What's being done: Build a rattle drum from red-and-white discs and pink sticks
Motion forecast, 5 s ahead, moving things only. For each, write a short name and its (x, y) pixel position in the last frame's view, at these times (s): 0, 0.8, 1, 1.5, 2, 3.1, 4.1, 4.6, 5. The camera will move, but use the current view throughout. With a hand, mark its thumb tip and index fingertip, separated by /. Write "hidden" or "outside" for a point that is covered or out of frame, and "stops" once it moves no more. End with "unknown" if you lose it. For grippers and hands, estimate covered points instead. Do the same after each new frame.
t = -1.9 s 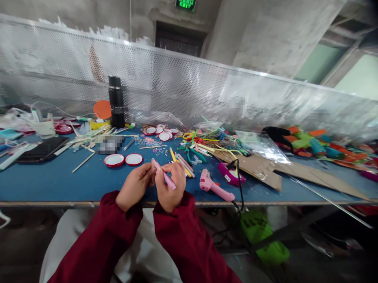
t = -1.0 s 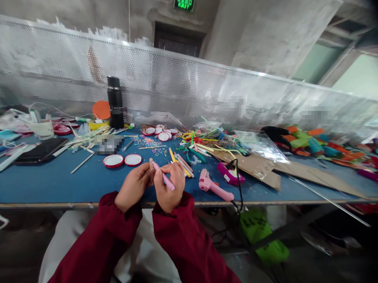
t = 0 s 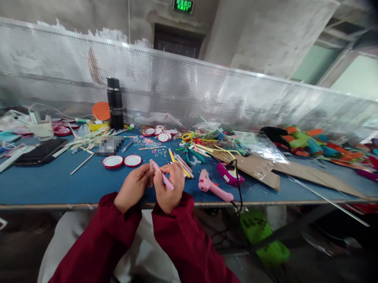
right hand: (160, 170)/(160, 175) (160, 169)/(160, 175) (160, 169)/(160, 175) (161, 170)/(160, 175) (161, 169)/(161, 174) (161, 165)/(160, 163) (160, 166)/(161, 173) (159, 166)/(160, 172) (155, 167)/(157, 173)

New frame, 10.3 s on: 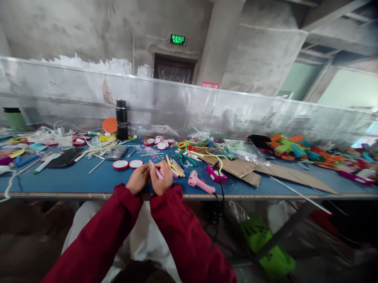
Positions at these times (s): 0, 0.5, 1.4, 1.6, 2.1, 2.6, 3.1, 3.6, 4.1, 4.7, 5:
left hand: (154, 167)/(152, 173) (154, 166)/(152, 173) (154, 167)/(152, 173) (154, 167)/(152, 173) (154, 167)/(152, 173) (154, 167)/(153, 173) (153, 166)/(152, 173) (153, 166)/(152, 173) (149, 164)/(150, 165) (149, 165)/(148, 170) (150, 166)/(150, 169)
right hand: (153, 164)/(155, 169) (154, 164)/(155, 169) (152, 164)/(154, 169) (153, 164)/(154, 169) (152, 164)/(154, 169) (152, 164)/(154, 169) (154, 164)/(155, 169) (156, 164)/(155, 166) (150, 168)/(152, 162) stops

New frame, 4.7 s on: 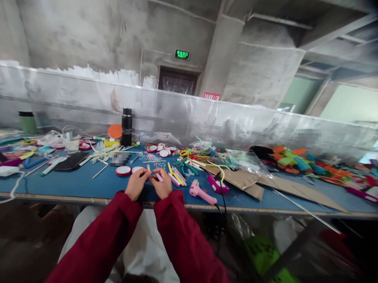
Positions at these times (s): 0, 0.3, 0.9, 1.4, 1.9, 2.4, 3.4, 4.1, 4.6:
right hand: (150, 178)/(153, 173) (150, 177)/(154, 173) (152, 178)/(153, 173) (152, 178)/(153, 173) (152, 178)/(153, 172) (152, 177)/(154, 171) (159, 171)/(159, 168) stops

